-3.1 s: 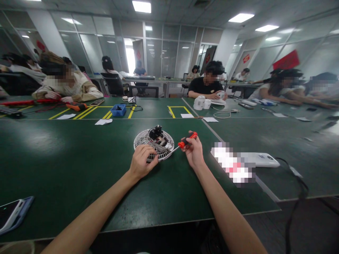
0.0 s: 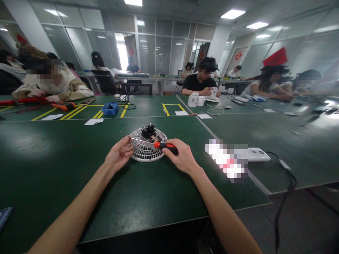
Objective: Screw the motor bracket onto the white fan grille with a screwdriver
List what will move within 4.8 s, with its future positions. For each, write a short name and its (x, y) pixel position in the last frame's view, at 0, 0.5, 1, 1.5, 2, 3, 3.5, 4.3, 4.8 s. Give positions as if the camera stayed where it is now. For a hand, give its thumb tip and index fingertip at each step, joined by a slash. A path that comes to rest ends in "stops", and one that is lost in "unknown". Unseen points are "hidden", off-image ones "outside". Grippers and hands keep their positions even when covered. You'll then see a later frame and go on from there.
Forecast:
red and black screwdriver: (157, 145) (163, 148) (177, 144) (177, 146) (178, 144) (179, 146) (186, 154) (182, 152) (181, 152)
left hand: (131, 138)/(130, 138) (140, 131)/(140, 132) (160, 123)/(153, 127) (162, 123)/(153, 130) (161, 122)/(154, 128) (147, 125)/(149, 125) (153, 136)/(153, 134) stops
right hand: (164, 149)/(165, 146) (165, 157)/(168, 150) (182, 147)/(178, 147) (176, 150)/(179, 148) (178, 149)/(180, 146) (179, 150)/(180, 148) (187, 158)/(188, 157) (184, 156)/(185, 155) (183, 156)/(183, 155)

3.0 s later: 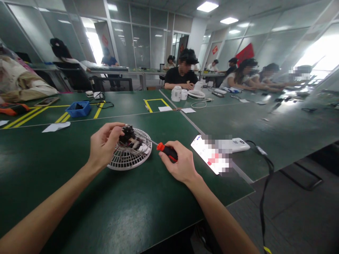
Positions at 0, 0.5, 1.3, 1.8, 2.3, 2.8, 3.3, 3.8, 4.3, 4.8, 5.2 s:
red and black screwdriver: (161, 147) (170, 154) (166, 152) (164, 152) (164, 152) (163, 151) stops
left hand: (120, 127)/(124, 125) (131, 139)/(131, 136) (132, 141)/(130, 138) (132, 140)/(130, 138) (133, 140)/(129, 138) (133, 140)/(130, 137) (132, 140)/(129, 138) (132, 140)/(129, 138) (129, 136)/(127, 128) (127, 134)/(129, 126) (132, 139)/(130, 126)
right hand: (162, 152)/(163, 149) (172, 159)/(172, 157) (169, 157)/(169, 155) (167, 157)/(167, 156) (168, 157)/(167, 155) (166, 155)/(166, 153) (166, 152)/(168, 149) (166, 145)/(166, 156) (166, 147)/(163, 148) (168, 152)/(169, 146) (167, 146)/(165, 145)

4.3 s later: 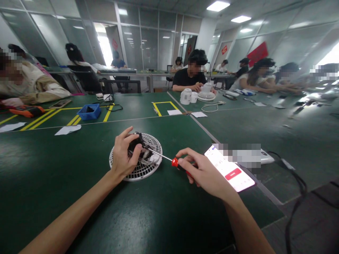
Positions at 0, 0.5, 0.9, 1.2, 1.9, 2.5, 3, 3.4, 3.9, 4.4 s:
red and black screwdriver: (175, 162) (177, 159) (177, 160) (177, 159) (178, 159) (178, 155) (180, 159) (180, 159) (181, 154) (180, 152)
left hand: (139, 145)/(137, 136) (137, 143)/(140, 134) (142, 148)/(140, 134) (142, 148)/(140, 133) (144, 147)/(140, 133) (144, 148)/(140, 133) stops
right hand: (180, 159)/(176, 159) (182, 164)/(183, 158) (181, 158)/(178, 156) (182, 164)/(183, 155) (183, 157)/(182, 155) (184, 160)/(188, 155) (182, 167)/(186, 158) (184, 164)/(187, 155) (191, 153)/(192, 146) (197, 155)/(198, 140)

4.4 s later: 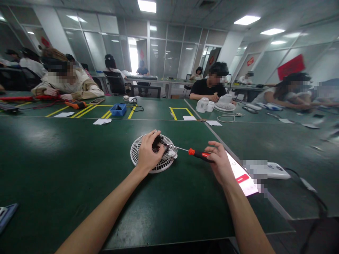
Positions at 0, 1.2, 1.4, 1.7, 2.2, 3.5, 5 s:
red and black screwdriver: (192, 152) (191, 153) (192, 153) (193, 152) (187, 148) (185, 154) (187, 149)
left hand: (160, 144)/(160, 132) (161, 144)/(160, 132) (161, 145)/(160, 132) (161, 144)/(160, 132) (156, 143)/(154, 132) (157, 145)/(156, 142) (157, 146)/(156, 138)
right hand: (207, 155)/(209, 143) (202, 148)/(205, 148) (205, 156)/(206, 146) (203, 147)/(207, 146) (196, 146)/(197, 142) (187, 156)/(191, 161) (190, 149)/(194, 148)

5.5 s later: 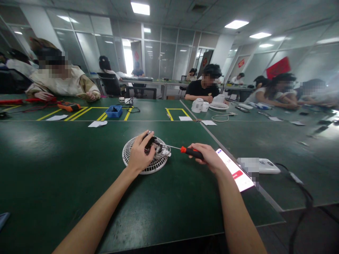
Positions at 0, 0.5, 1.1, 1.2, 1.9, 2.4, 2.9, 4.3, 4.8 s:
left hand: (152, 145)/(153, 132) (154, 144)/(151, 132) (153, 144)/(151, 133) (154, 144)/(151, 133) (154, 144)/(150, 134) (150, 142)/(149, 135) (151, 142)/(150, 134) (151, 142)/(146, 132) (151, 143)/(146, 132)
right hand: (189, 143)/(188, 148) (188, 145)/(188, 148) (187, 146)/(189, 153) (187, 147)/(189, 154) (188, 148)/(191, 147) (191, 139)/(192, 145) (188, 144)/(190, 146) (192, 142)/(187, 146) (190, 151)/(189, 143)

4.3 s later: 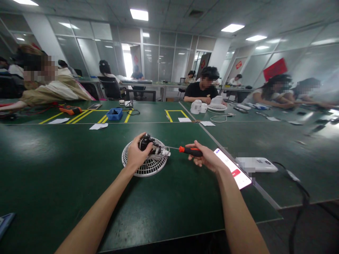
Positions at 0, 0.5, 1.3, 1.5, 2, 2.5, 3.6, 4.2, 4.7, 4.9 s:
right hand: (191, 142)/(186, 146) (189, 151)/(188, 144) (190, 143)/(185, 144) (189, 145)/(187, 142) (189, 143)/(185, 146) (190, 141)/(185, 147) (190, 152)/(188, 143) (190, 151)/(187, 144) (188, 147)/(185, 146) (189, 149)/(187, 146)

